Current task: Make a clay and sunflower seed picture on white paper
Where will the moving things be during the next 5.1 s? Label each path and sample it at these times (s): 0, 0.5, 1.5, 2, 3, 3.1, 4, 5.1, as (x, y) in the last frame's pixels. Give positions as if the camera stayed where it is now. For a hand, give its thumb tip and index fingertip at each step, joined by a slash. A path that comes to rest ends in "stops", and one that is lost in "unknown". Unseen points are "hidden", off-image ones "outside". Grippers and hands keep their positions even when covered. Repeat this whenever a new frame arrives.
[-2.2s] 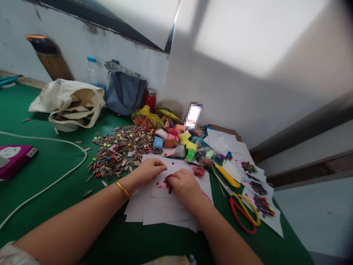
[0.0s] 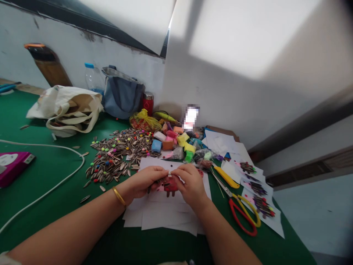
left hand: (171, 171)/(166, 179) (167, 175)/(166, 178) (162, 178)/(167, 177) stops
right hand: (174, 175)/(170, 174) (176, 174)/(172, 174) (178, 173)/(175, 173) (174, 176)/(169, 177) (169, 180)/(169, 182) (169, 180)/(168, 182) (175, 182)/(171, 184) (182, 181)/(175, 178)

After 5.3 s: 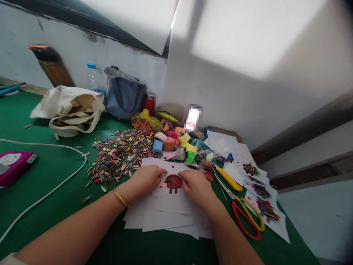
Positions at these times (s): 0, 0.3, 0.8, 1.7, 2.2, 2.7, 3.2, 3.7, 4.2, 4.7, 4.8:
striped sunflower seed: hidden hidden hidden hidden hidden hidden hidden hidden (169, 178) (180, 171) (178, 173)
left hand: (161, 176)/(167, 174) (161, 178)/(167, 177) (161, 179)/(169, 177) (161, 179)/(169, 178) (160, 182)/(167, 181) (164, 185)/(162, 186) (161, 183)/(166, 182) (163, 185)/(165, 185) (173, 169)/(176, 170) (164, 169)/(169, 169) (163, 172)/(169, 171)
right hand: (182, 180)/(176, 177) (177, 178)/(174, 177) (176, 178)/(171, 176) (177, 179)/(173, 178) (176, 179)/(172, 179) (175, 181)/(171, 180) (177, 178)/(172, 176) (176, 180)/(171, 177) (171, 182)/(168, 178) (183, 171)/(181, 171) (181, 172)/(179, 172)

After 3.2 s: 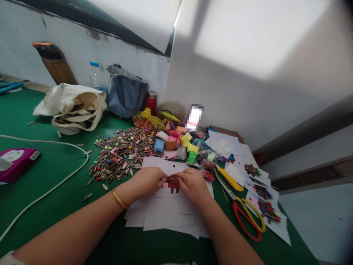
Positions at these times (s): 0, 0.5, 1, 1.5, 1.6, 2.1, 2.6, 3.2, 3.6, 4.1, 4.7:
striped sunflower seed: hidden hidden (171, 178) (182, 170) (179, 172) (175, 173) (172, 176) (172, 176) (172, 176) hidden hidden
left hand: (163, 182)/(168, 181) (164, 184)/(166, 184) (174, 168)/(177, 169) (166, 168)/(170, 168) (164, 171)/(170, 171) (165, 176)/(170, 176) (165, 178)/(172, 176) stops
right hand: (178, 178)/(173, 175) (178, 179)/(173, 176) (172, 181)/(170, 177) (185, 171)/(182, 170) (183, 171)/(180, 171) (179, 172)/(177, 172) (177, 174)/(175, 175) (177, 174)/(175, 176) (176, 174)/(175, 176) (181, 177)/(175, 174) (180, 178)/(174, 175)

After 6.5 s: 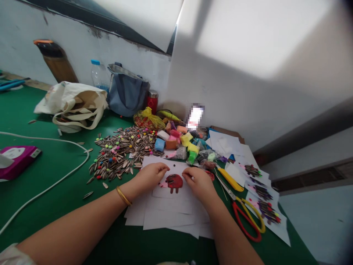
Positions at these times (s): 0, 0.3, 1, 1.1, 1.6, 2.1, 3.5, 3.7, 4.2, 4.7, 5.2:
striped sunflower seed: (184, 174) (187, 177) (187, 178) (187, 178) (184, 175) (176, 177) (174, 178) stops
left hand: (166, 169)/(170, 171) (166, 170)/(169, 170) (166, 171)/(170, 170) (166, 171)/(170, 170) (165, 171)/(169, 170) (164, 172)/(169, 171) (165, 173)/(169, 174) (164, 173)/(169, 174) (164, 176)/(170, 177) (164, 178)/(170, 178) (164, 175)/(170, 174)
right hand: (185, 174)/(182, 175) (190, 174)/(186, 171) (190, 175)/(186, 175) (191, 177)/(187, 175) (188, 176)/(185, 176) (181, 178)/(177, 180) (179, 177)/(177, 179) stops

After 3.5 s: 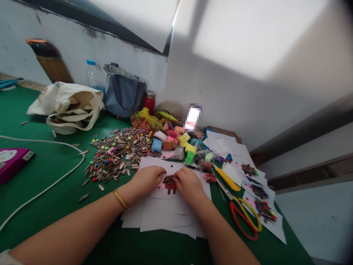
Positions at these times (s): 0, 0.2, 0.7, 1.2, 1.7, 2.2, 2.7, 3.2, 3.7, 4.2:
striped sunflower seed: hidden hidden hidden hidden hidden hidden hidden (171, 173) (178, 172) (175, 180)
left hand: (162, 174)/(167, 175) (162, 174)/(166, 175) (162, 178)/(167, 178) (161, 179)/(168, 179) (162, 176)/(168, 175) (167, 161)/(174, 177) (172, 171)/(169, 185) (172, 172)/(167, 180) (166, 168)/(166, 172) (164, 171)/(165, 174)
right hand: (176, 178)/(174, 180) (176, 178)/(175, 179) (176, 177)/(174, 179) (175, 178)/(175, 180) (176, 177)/(174, 179) (165, 183)/(163, 177) (170, 178)/(168, 183) (176, 173)/(174, 177) (180, 174)/(176, 172) (179, 182)/(174, 181)

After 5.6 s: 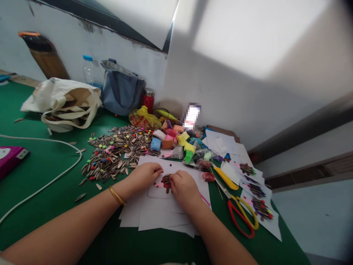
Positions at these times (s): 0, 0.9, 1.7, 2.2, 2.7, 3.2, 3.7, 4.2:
handful of sunflower seeds: hidden (151, 180) hidden hidden hidden (158, 177) (153, 174) (152, 170)
left hand: (163, 171)/(163, 175) (159, 163)/(161, 165) (160, 158)/(160, 163) (160, 159)/(161, 165) (161, 159)/(161, 165) (163, 159)/(170, 173) (163, 159)/(166, 167) (161, 158)/(163, 163)
right hand: (172, 180)/(170, 181) (164, 190)/(164, 178) (174, 182)/(171, 183) (170, 183)/(167, 184) (169, 183)/(166, 183) (173, 180)/(168, 175) (177, 179)/(174, 181) (174, 184)/(170, 185)

